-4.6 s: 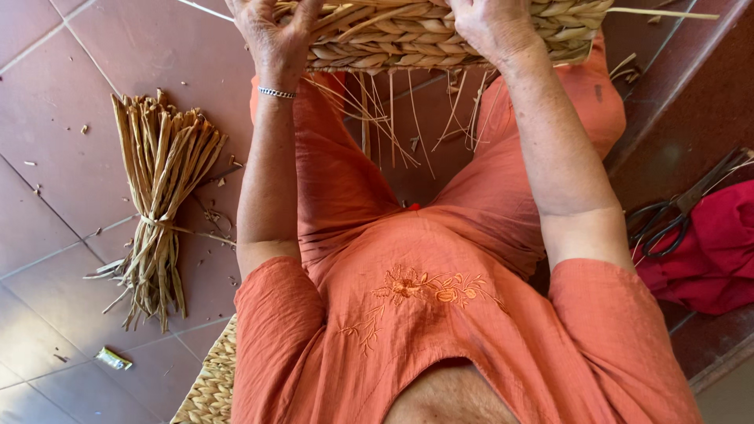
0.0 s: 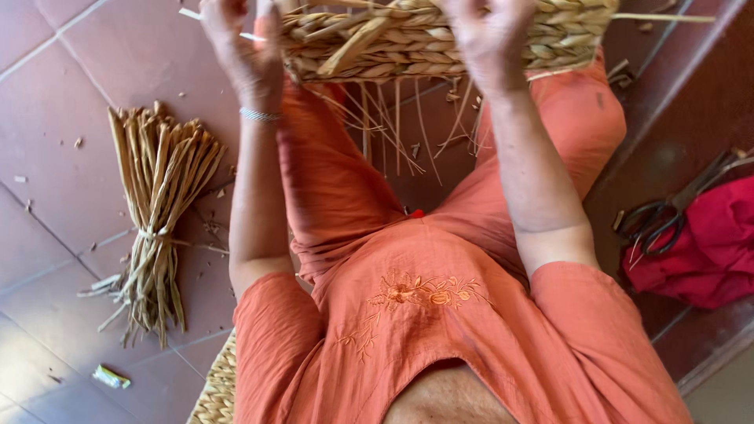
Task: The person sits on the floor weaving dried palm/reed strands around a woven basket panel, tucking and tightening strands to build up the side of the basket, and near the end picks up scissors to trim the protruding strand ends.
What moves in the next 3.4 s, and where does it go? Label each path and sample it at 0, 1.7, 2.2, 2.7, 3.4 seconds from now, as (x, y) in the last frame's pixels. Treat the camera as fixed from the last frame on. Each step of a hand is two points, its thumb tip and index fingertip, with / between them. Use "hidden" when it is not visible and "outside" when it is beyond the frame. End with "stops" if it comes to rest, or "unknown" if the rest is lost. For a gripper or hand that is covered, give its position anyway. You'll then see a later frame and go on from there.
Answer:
woven reed basket panel: (442, 38) hidden outside outside outside

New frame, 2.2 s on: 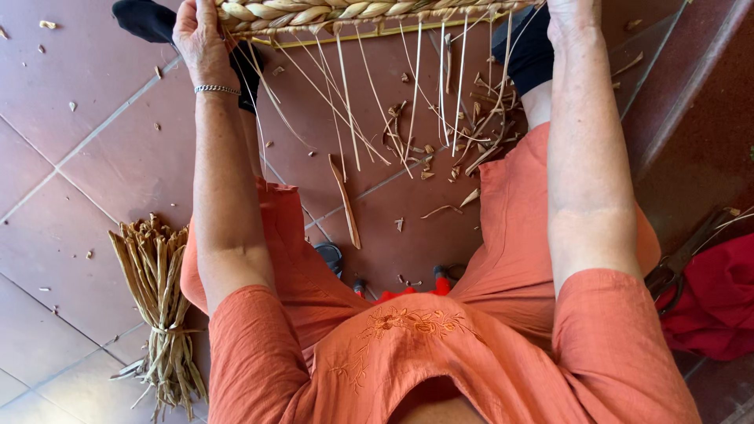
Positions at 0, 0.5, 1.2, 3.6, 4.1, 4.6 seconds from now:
woven reed basket panel: (377, 14) (367, 47) (374, 90) hidden hidden hidden
black-handled scissors: (683, 261) (683, 261) (683, 261) (487, 148) (488, 141) (512, 135)
left hand: outside (268, 48)/(253, 34) (440, 116)/(465, 115) unknown

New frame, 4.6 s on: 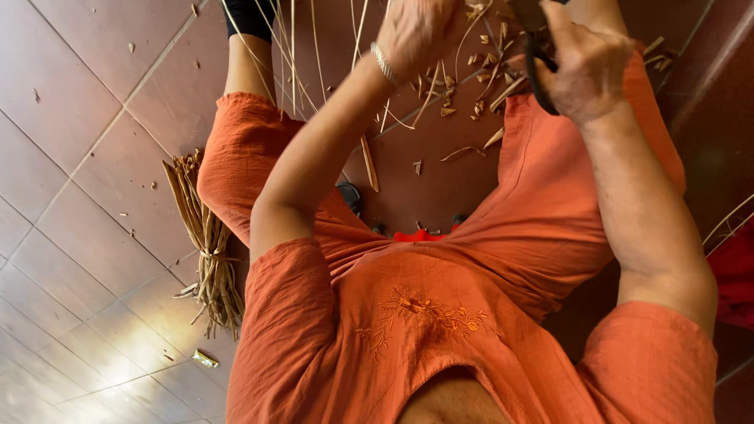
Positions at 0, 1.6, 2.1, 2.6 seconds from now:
black-handled scissors: (536, 47) (586, 93) (600, 97) (597, 62)
right hand: (513, 61)/outside (593, 85)/(573, 68) (609, 85)/(590, 65) (594, 68)/(579, 51)

